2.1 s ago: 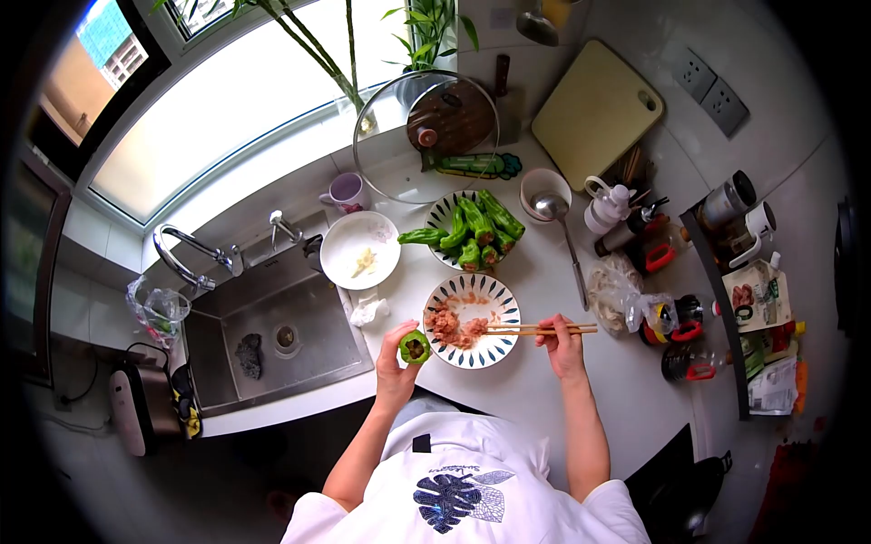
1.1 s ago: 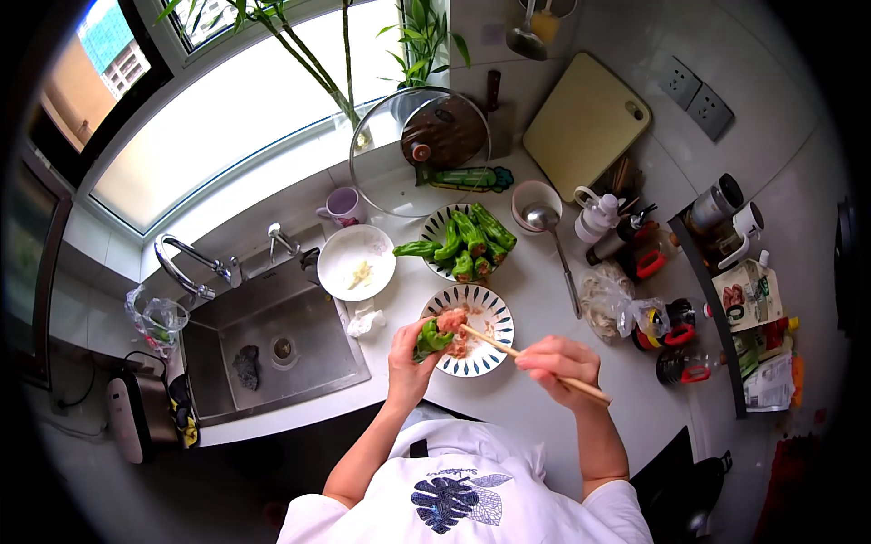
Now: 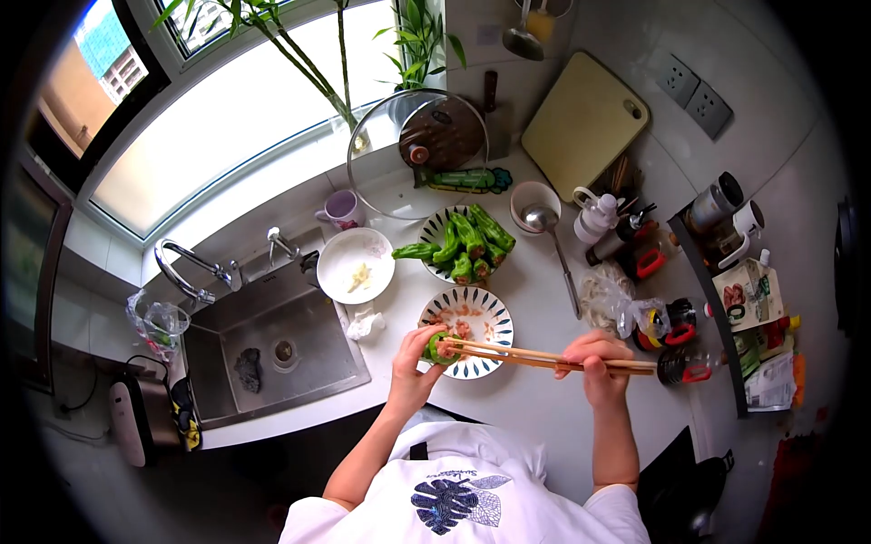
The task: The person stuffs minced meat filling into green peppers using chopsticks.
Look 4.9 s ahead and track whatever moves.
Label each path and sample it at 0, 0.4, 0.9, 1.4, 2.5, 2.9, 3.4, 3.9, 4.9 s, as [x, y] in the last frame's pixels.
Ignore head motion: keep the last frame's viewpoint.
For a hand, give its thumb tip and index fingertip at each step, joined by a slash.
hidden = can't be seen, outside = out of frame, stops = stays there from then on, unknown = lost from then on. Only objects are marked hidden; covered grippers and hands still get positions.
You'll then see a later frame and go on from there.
wooden chopsticks: [547, 358] [533, 360] [526, 366] [530, 360] [545, 358] [549, 358] [511, 337] [525, 330] [526, 377]
green pepper: [438, 348] [440, 347] [430, 348] [436, 351] [444, 372] [449, 372] [396, 354] [398, 355] [428, 348]
left hand: [446, 362]/[442, 328] [450, 362]/[444, 327] [429, 359]/[428, 329] [440, 364]/[438, 330] [440, 389]/[457, 351] [443, 390]/[463, 355] [414, 367]/[397, 338] [416, 368]/[398, 339] [441, 358]/[425, 329]
right hand: [592, 361]/[566, 359] [563, 352]/[540, 359] [540, 355]/[522, 364] [570, 341]/[541, 353] [569, 333]/[545, 351] [560, 336]/[543, 354] [508, 331]/[502, 328] [540, 318]/[526, 326] [547, 369]/[522, 377]

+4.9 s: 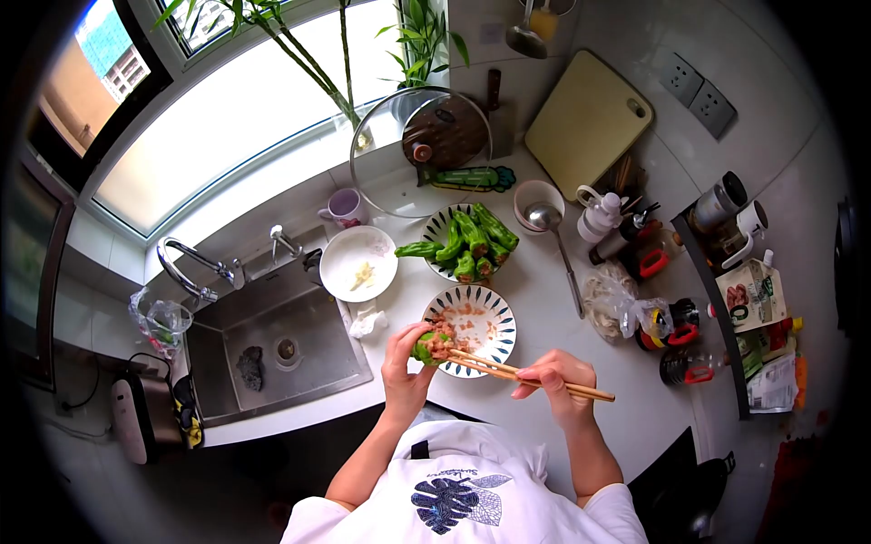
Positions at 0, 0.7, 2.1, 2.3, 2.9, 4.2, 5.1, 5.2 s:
wooden chopsticks: [528, 377] [561, 359] [555, 341] [553, 342] [553, 355] [505, 355] [547, 352] [535, 348]
green pepper: [430, 347] [457, 348] [461, 352] [466, 348] [458, 356] [454, 358] [445, 349] [448, 350]
left hand: [443, 357]/[428, 328] [464, 362]/[461, 323] [482, 357]/[467, 322] [480, 362]/[474, 329] [475, 373]/[465, 340] [471, 374]/[463, 336] [474, 362]/[457, 328] [477, 365]/[461, 330]
right hand: [549, 369]/[524, 376] [601, 351]/[566, 357] [598, 334]/[571, 340] [594, 331]/[565, 338] [581, 334]/[556, 350] [527, 397]/[532, 386] [594, 371]/[567, 361] [590, 349]/[557, 352]

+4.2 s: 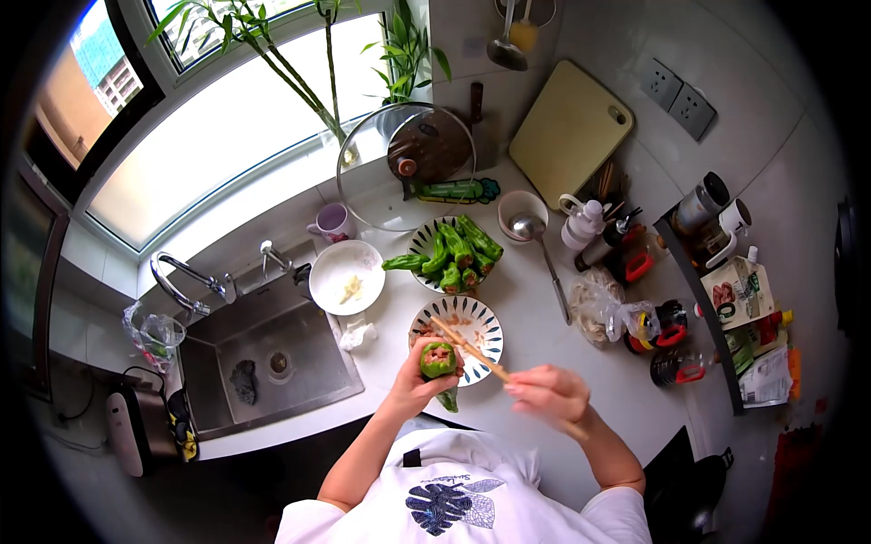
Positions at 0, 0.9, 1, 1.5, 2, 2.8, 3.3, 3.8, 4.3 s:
wooden chopsticks: [487, 360] [529, 357] [518, 354] [540, 362] [532, 362] [534, 367] [516, 360] [519, 374] [496, 361]
green pepper: [440, 366] [430, 357] [433, 358] [442, 371] [445, 380] [449, 392] [421, 373] [433, 359] [424, 349]
left hand: [457, 381]/[448, 344] [459, 370]/[441, 337] [462, 372]/[446, 339] [465, 386]/[458, 361] [465, 398]/[461, 374] [473, 409]/[468, 385] [452, 379]/[435, 358] [454, 370]/[444, 345] [442, 361]/[434, 335]
right hand: [511, 400]/[514, 390] [576, 374]/[549, 365] [572, 353]/[541, 357] [563, 340]/[535, 358] [566, 338]/[542, 353] [571, 336]/[549, 360] [573, 344]/[542, 357] [545, 366]/[524, 375] [536, 353]/[509, 363]

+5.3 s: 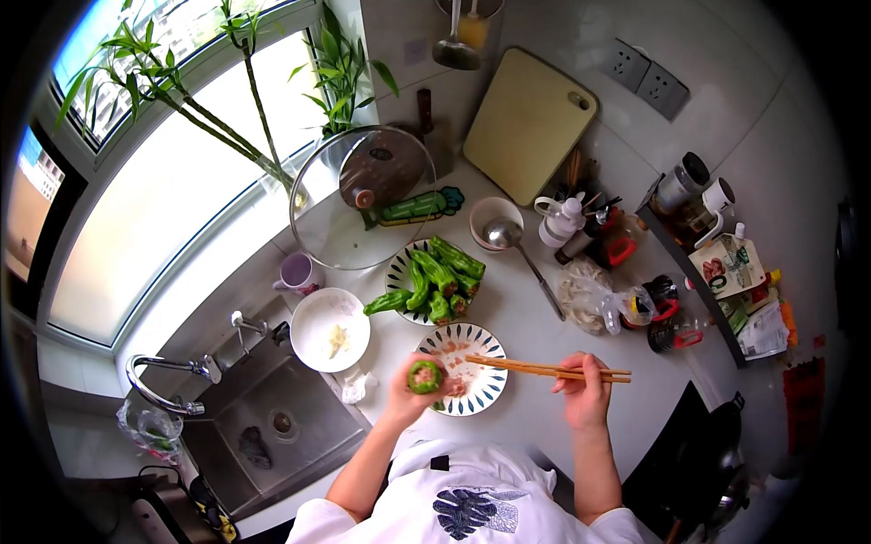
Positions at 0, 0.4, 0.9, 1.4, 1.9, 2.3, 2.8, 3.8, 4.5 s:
wooden chopsticks: [550, 370] [559, 357] [565, 345] [565, 352] [558, 361] [554, 364] [533, 379] [514, 379] [506, 381]
green pepper: [425, 378] [416, 258] [446, 269] [437, 271] stops
green pepper: [388, 301] [388, 301] [388, 301] [388, 301] [400, 294] [367, 317] [301, 418] [381, 401] [389, 405]
left hand: [452, 383]/[438, 365] [415, 271]/[426, 237] [440, 290]/[456, 252] [426, 265]/[429, 245] [397, 310]/[396, 286] [366, 321]/[368, 308] [299, 429]/[293, 419] [403, 409]/[391, 385] [399, 411]/[390, 388]
right hand: [592, 356]/[565, 366] [599, 345]/[577, 354] [604, 335]/[584, 343] [604, 344]/[583, 351] [595, 353]/[574, 359] [592, 353]/[573, 360] [557, 367]/[539, 372] [524, 368]/[515, 371] [513, 370]/[504, 374]

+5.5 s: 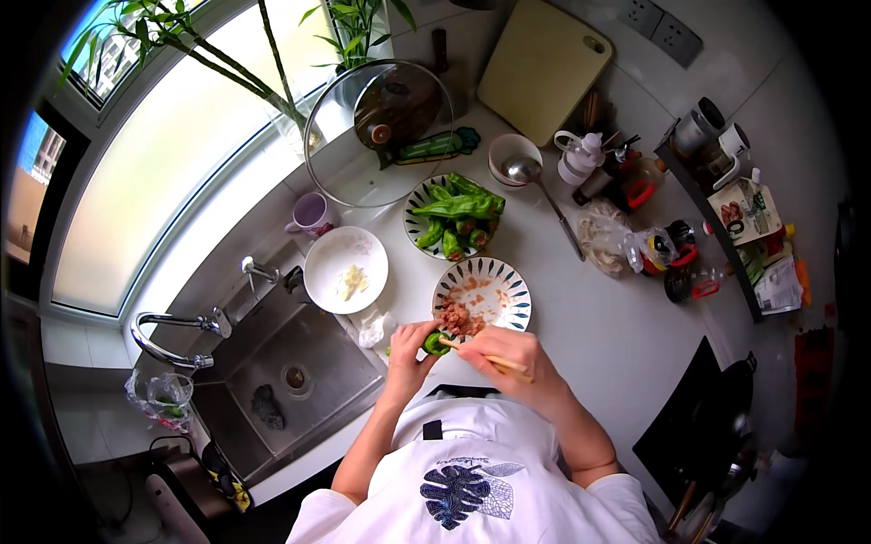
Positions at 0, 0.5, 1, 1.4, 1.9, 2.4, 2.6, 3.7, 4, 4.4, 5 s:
wooden chopsticks: [487, 358] [486, 358] [399, 336] [362, 334] [389, 334] [429, 336] [440, 337] [522, 309] [508, 306] [498, 304] [528, 332]
green pepper: [426, 345] [419, 341] [318, 368] [292, 404] [312, 387] [328, 400] [330, 407] [410, 357] [416, 355] [420, 350] [433, 332]
left hand: [439, 355]/[440, 322] [430, 347]/[432, 317] [324, 367]/[320, 346] [303, 409]/[295, 402] [327, 396]/[311, 397] [340, 381]/[342, 385] [343, 391]/[342, 397] [417, 343]/[408, 328] [430, 347]/[419, 334] [434, 342]/[426, 328] [446, 342]/[433, 317]
right hand: [466, 354]/[468, 350] [466, 352]/[468, 349] [385, 329]/[384, 335] [359, 329]/[357, 337] [387, 322]/[382, 331] [433, 318]/[423, 330] [446, 321]/[433, 332] [527, 295]/[516, 303] [513, 289]/[503, 299] [506, 287]/[496, 300] [542, 333]/[528, 329]

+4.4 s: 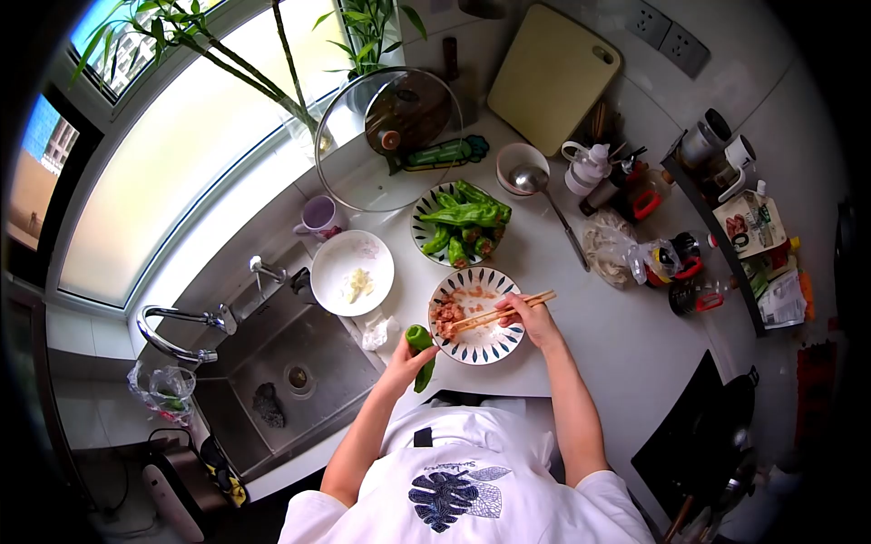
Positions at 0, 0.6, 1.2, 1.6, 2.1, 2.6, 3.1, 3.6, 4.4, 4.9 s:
wooden chopsticks: [501, 311] [527, 339] [470, 369] [515, 371] [575, 352] [568, 348] [549, 359] [595, 348] [563, 370] [554, 353]
green pepper: [422, 355] [435, 337] [439, 341] [446, 344] [457, 329] [470, 334] [488, 352] [476, 342] [463, 337] [473, 352]
left hand: [436, 348]/[428, 333] [448, 347]/[436, 322] [460, 349]/[449, 325] [460, 358]/[455, 328] [469, 343]/[460, 314] [483, 348]/[479, 316] [495, 370]/[499, 339] [486, 358]/[483, 327] [469, 346]/[479, 319] [483, 373]/[488, 314]
right hand: [509, 295]/[499, 308] [541, 341]/[528, 337] [475, 411]/[483, 396] [496, 381]/[494, 366] [579, 361]/[575, 350] [599, 339]/[575, 345] [529, 355]/[520, 353] [601, 341]/[587, 342] [560, 363]/[553, 363] [540, 339]/[525, 353]

